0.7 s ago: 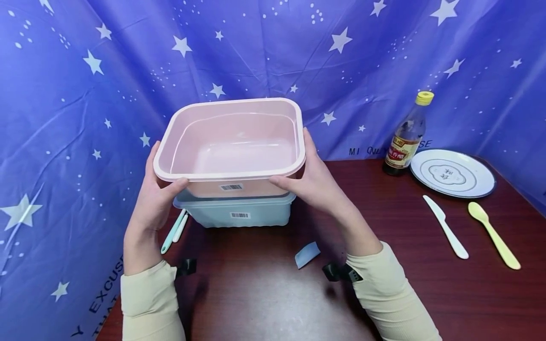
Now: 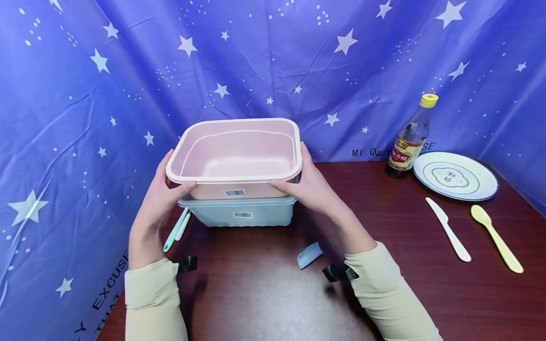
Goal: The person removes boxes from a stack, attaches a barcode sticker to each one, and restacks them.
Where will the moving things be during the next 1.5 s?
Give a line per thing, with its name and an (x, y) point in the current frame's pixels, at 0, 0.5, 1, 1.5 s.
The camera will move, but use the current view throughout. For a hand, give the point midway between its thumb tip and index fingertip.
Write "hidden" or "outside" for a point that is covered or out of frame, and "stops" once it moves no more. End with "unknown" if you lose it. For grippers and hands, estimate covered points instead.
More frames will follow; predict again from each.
pink plastic box: (235, 158) (237, 166) (238, 171) (240, 173)
left hand: (186, 166) (192, 175) (195, 182) (197, 186)
right hand: (284, 160) (282, 166) (284, 174) (283, 177)

